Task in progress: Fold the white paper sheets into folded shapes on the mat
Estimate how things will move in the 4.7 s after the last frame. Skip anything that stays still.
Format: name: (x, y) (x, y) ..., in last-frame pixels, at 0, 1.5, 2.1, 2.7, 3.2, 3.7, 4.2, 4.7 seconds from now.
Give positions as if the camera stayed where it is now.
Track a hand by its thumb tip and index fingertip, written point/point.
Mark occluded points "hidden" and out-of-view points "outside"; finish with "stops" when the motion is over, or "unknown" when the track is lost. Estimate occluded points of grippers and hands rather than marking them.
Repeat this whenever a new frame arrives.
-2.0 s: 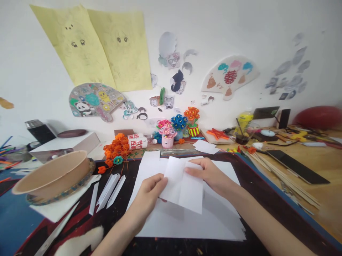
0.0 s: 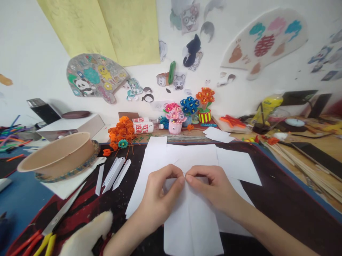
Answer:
white paper sheet, torn down to a half piece: (190, 219) (180, 193) (181, 191) (184, 180) (183, 179) stops
left hand: (184, 177)/(185, 186) (173, 177)/(165, 193) (173, 184)/(164, 202) (175, 172)/(171, 185) (177, 182)/(171, 195) (178, 183)/(171, 197) (176, 186)/(171, 199) (173, 187)/(166, 198)
right hand: (187, 177)/(185, 188) (191, 171)/(182, 159) (189, 174)/(183, 163) (192, 169)/(187, 156) (192, 169)/(188, 157) (193, 168)/(188, 157) (192, 179)/(190, 161) (192, 179)/(191, 161)

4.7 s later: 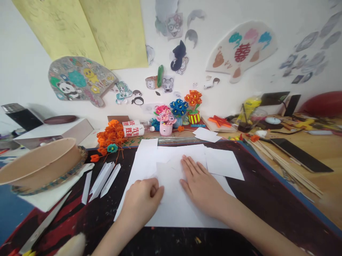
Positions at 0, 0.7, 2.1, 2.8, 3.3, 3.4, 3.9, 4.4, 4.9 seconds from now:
white paper sheet, torn down to a half piece: (171, 181) (176, 180) (133, 148) (149, 159) (150, 156) (160, 165) (164, 166) (112, 152) (106, 159)
torn-off white paper half: hidden (188, 179) (194, 164) (195, 173) (172, 154) (174, 156) hidden hidden hidden
left hand: (163, 189)/(156, 201) (168, 184)/(163, 197) (131, 159)/(126, 148) (152, 177)/(146, 171) (161, 169)/(159, 176) (167, 172)/(167, 180) (157, 175)/(154, 185) (115, 156)/(111, 172) (108, 160)/(106, 175)
right hand: (182, 180)/(181, 162) (184, 166)/(188, 168) (189, 170)/(192, 160) (197, 160)/(198, 155) (174, 173)/(175, 176) (177, 168)/(185, 180) (173, 180)/(169, 177) (148, 155)/(156, 150) (150, 145)/(156, 142)

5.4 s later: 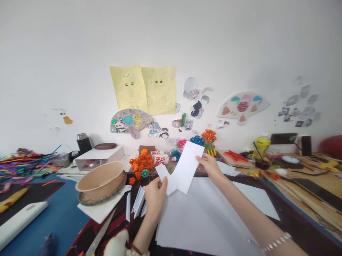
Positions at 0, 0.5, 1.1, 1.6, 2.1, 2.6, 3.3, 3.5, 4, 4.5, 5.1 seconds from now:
white paper sheet, torn down to a half piece: (166, 178) (174, 183) hidden hidden hidden hidden hidden hidden hidden hidden hidden
long white paper strip: (188, 166) (209, 170) (197, 173) (192, 174) (193, 177) (192, 178) (183, 179) (181, 180) (183, 183) (184, 184) (175, 181)
small white paper rectangle: (228, 169) (228, 169) (228, 169) (228, 169) (228, 169) (228, 169) (226, 168) (221, 166) (221, 165) (227, 162) (217, 171)
left hand: (165, 178)/(161, 191) (171, 180)/(168, 178) (176, 182)/(174, 185) (173, 179)/(172, 184) (175, 181)/(174, 183) (173, 181)/(173, 183) (166, 181)/(167, 182) (165, 183)/(166, 181) (167, 185)/(167, 182) (168, 186)/(169, 183) (155, 184)/(154, 181)
right hand: (195, 157)/(194, 157) (219, 168)/(224, 172) (209, 175)/(208, 174) (205, 178)/(203, 179) (203, 181)/(201, 184) (202, 183)/(200, 183) (231, 169)/(229, 161) (227, 169)/(226, 166) (226, 170)/(227, 167) (231, 163)/(231, 160) (225, 174)/(223, 174)

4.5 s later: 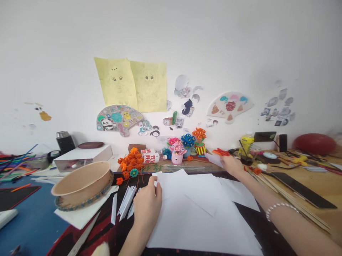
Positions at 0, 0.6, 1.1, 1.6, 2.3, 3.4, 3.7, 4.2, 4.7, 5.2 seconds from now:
long white paper strip: (172, 183) (163, 180) (164, 170) (167, 174) (165, 178) (172, 171) (171, 172) (170, 173) (174, 181) (169, 185)
small white paper rectangle: (215, 159) (206, 169) (205, 172) (207, 165) (205, 169) (204, 164) (202, 163) (202, 165) (210, 171) (209, 180)
left hand: (156, 185)/(157, 182) (142, 184)/(141, 181) (143, 175)/(142, 173) (145, 176)/(144, 176) (145, 181)/(146, 177) (154, 176)/(151, 173) (155, 176)/(153, 173) (151, 175)/(148, 170) (150, 176)/(149, 172) (146, 177)/(146, 174)
right hand: (218, 161)/(219, 158) (212, 171)/(210, 171) (212, 176)/(211, 177) (213, 171)/(208, 169) (213, 174)/(212, 174) (211, 171)/(207, 169) (210, 171)/(206, 168) (212, 170)/(207, 168) (222, 176)/(214, 172) (220, 184)/(217, 186)

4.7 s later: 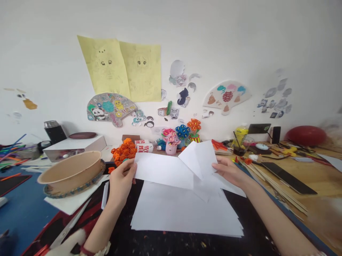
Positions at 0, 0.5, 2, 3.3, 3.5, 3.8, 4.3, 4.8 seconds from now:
long white paper strip: (163, 171) (159, 174) (167, 181) (169, 177) stops
small white paper rectangle: (199, 160) (196, 169) (203, 185) (204, 186) (204, 186) (203, 186) (193, 184) (186, 180)
left hand: (138, 165)/(138, 161) (135, 167)/(136, 163) (143, 176)/(144, 175) (143, 177)/(143, 177) (143, 177)/(143, 177) (141, 177)/(141, 177) (143, 177)/(142, 176) (145, 179)/(144, 177)
right hand: (211, 166)/(204, 162) (208, 173)/(206, 175) (209, 183)/(206, 183) (213, 184)/(207, 184) (213, 184)/(207, 184) (211, 184)/(207, 184) (199, 182)/(198, 183) (194, 179)/(190, 176)

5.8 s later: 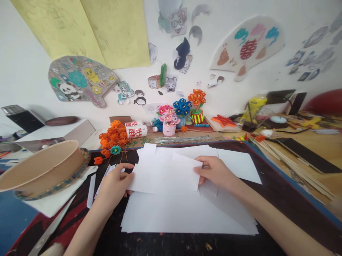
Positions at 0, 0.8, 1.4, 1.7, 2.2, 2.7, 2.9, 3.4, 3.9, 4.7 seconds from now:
long white paper strip: (163, 179) (179, 183) (179, 183) (179, 183) (179, 183) (179, 183) (179, 183) (179, 183) (179, 183) hidden
small white paper rectangle: (185, 172) (195, 148) (152, 165) (158, 165) (162, 165) (166, 167) (166, 168) (159, 163) (147, 164) (143, 179)
left hand: (136, 173)/(134, 169) (135, 171)/(132, 171) (144, 165)/(143, 173) (147, 166)/(144, 174) (154, 167)/(152, 170) (158, 167)/(157, 172) (158, 166)/(158, 171) (150, 164)/(149, 169) (136, 165)/(135, 168) (136, 174)/(129, 187)
right hand: (195, 170)/(192, 169) (207, 150)/(202, 145) (206, 162)/(199, 159) (208, 164)/(201, 158) (206, 166)/(199, 159) (206, 166)/(199, 160) (206, 166)/(199, 160) (200, 173)/(195, 159) (185, 198)/(179, 163) (184, 202)/(171, 186)

